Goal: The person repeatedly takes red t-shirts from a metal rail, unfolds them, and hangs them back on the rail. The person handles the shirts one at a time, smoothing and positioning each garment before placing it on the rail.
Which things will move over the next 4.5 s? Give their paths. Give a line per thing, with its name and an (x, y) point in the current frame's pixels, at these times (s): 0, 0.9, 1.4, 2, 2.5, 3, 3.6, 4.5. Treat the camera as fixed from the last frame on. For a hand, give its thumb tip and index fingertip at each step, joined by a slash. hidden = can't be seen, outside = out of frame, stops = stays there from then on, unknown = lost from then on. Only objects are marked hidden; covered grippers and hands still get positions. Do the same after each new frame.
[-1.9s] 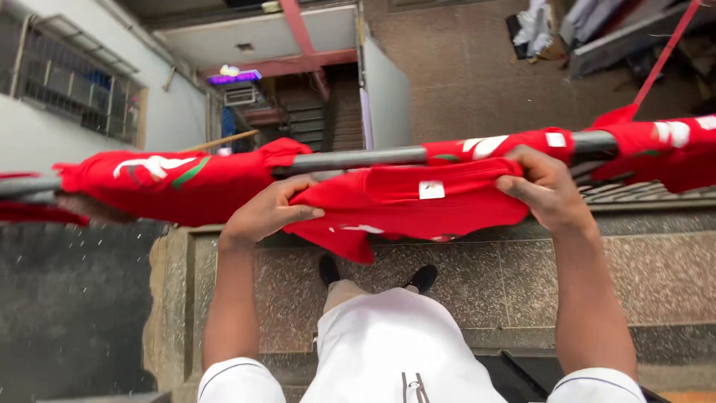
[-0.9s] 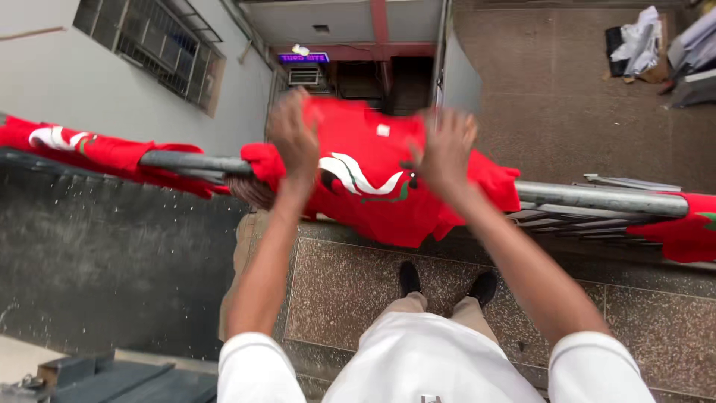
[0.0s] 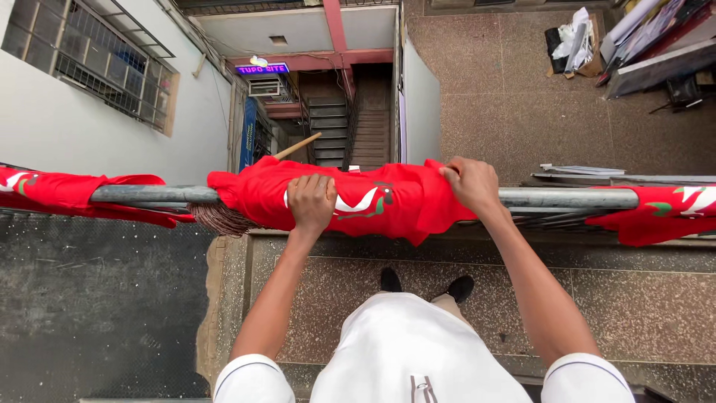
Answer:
red t-shirt with rooster print: (358, 201) (334, 202) (336, 199) (336, 199) (336, 199) (336, 199) (336, 199) hidden
red t-shirt with rooster print: (666, 213) (666, 213) (666, 213) (699, 207) outside outside outside (527, 282)
left hand: (331, 179)/(330, 185) (388, 201)/(376, 182) (484, 197)/(483, 188) outside outside outside outside (434, 340)/(396, 315)
right hand: (444, 170)/(446, 169) (417, 184)/(430, 186) (540, 206)/(555, 190) outside outside outside outside (700, 255)/(697, 211)

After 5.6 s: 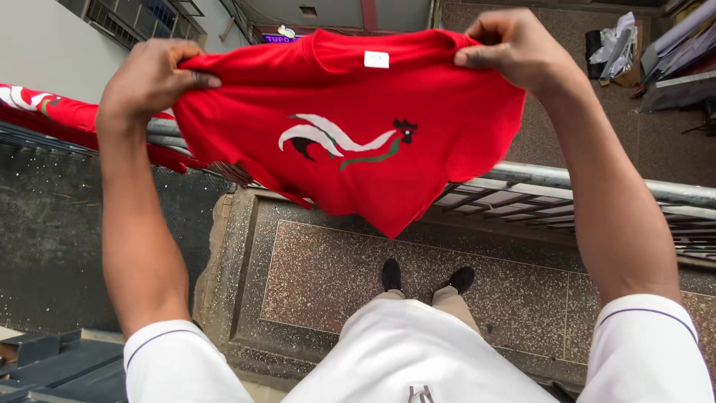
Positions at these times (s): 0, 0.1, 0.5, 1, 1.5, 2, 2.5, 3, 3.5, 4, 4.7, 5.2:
red t-shirt with rooster print: (352, 129) (348, 117) (357, 152) (363, 157) (363, 159) (339, 158) (353, 170) stops
left hand: (218, 83)/(205, 80) (214, 60)/(209, 48) (350, 139)/(346, 135) (344, 133)/(341, 142) (345, 131)/(345, 128) (385, 148)/(382, 130) (402, 150)/(399, 138) (647, 187)/(654, 179) outside outside outside outside
right hand: (454, 60)/(462, 51) (444, 35)/(461, 26) (373, 154)/(393, 144) (417, 155)/(431, 144) (482, 120)/(485, 125) (434, 134)/(443, 122) (450, 171)/(464, 146) (683, 222)/outside outside outside outside outside

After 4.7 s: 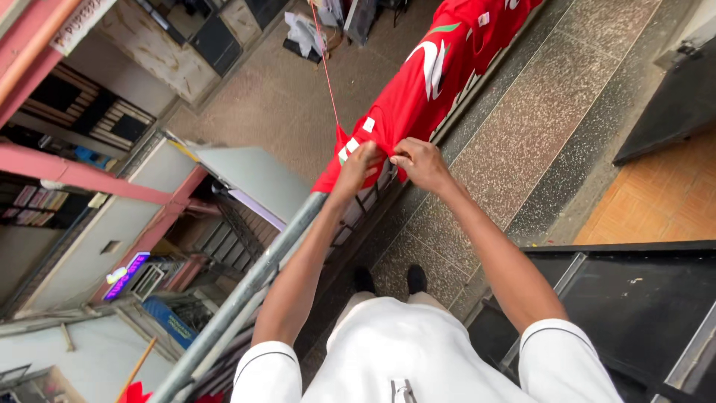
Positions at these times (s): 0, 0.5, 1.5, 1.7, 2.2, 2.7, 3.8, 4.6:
red t-shirt with rooster print: (375, 137) (382, 163) (334, 294) (296, 378) outside outside outside outside
left hand: (373, 140)/(376, 139) (381, 147)/(388, 138) outside/(287, 385) outside outside outside outside outside
right hand: (393, 158)/(395, 151) (388, 174)/(388, 170) (387, 360)/(345, 334) outside outside outside outside outside

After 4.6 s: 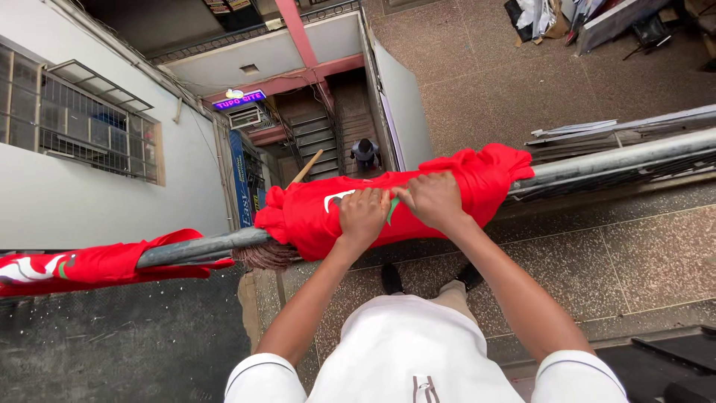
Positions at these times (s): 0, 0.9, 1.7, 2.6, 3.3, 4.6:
left hand: (386, 194)/(379, 199) (428, 190)/(428, 174) outside outside outside outside
right hand: (395, 191)/(413, 190) (463, 183)/(472, 164) outside outside outside outside

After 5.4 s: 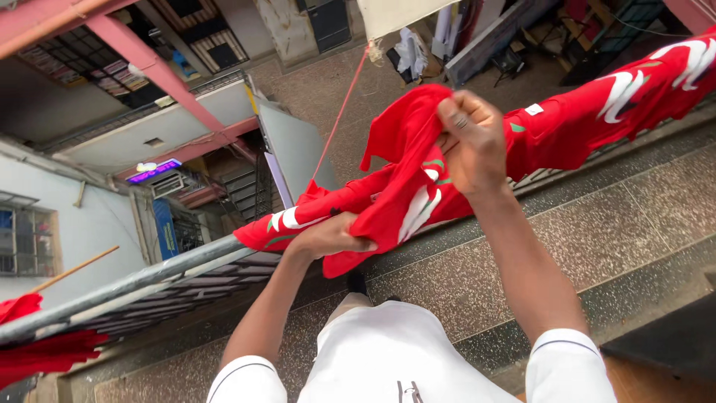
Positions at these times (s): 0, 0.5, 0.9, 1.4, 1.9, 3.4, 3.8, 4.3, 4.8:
red t-shirt with rooster print: (405, 179) (277, 254) outside (36, 313) (119, 291) (88, 310) (113, 291) (137, 296) (122, 301)
left hand: (374, 251)/(372, 246) (116, 344)/(135, 318) outside outside (45, 299)/(41, 300) outside (34, 284)/(19, 280) (27, 317)/(11, 313) (30, 329)/(18, 324)
right hand: (443, 101)/(442, 111) (397, 122)/(404, 111) (279, 224)/(271, 205) outside/(17, 196) (153, 258)/(156, 251) (149, 264)/(158, 247) (169, 256)/(176, 244) (220, 284)/(227, 279) (215, 262)/(213, 255)

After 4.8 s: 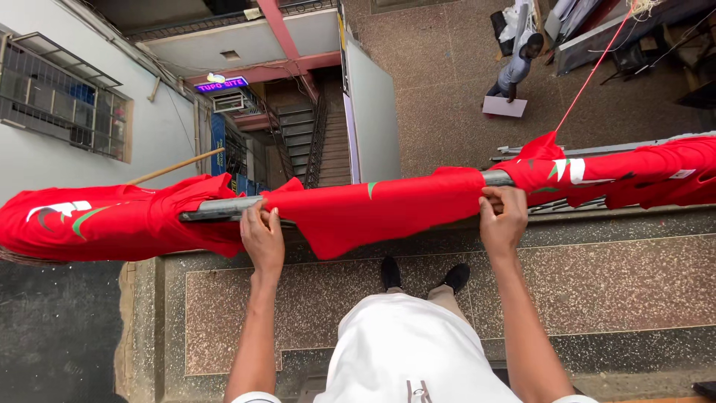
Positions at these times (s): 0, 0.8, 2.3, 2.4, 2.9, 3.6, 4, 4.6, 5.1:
red t-shirt with rooster print: (562, 175) (562, 175) (548, 180) (555, 177) (606, 210) (569, 212) (640, 197) (651, 267) (664, 265)
left hand: (275, 211)/(267, 203) (402, 203)/(393, 168) (595, 166)/(585, 162) (599, 167)/(589, 165) (623, 197)/(619, 197) (610, 243)/(614, 222) (659, 208)/(670, 198) (669, 251)/(699, 206) (630, 316)/(633, 285)
right hand: (477, 197)/(484, 189) (471, 191)/(499, 164) (577, 184)/(564, 181) (576, 190)/(564, 187) (645, 260)/(637, 240) (560, 280)/(581, 280) (642, 211)/(641, 209) outside outside

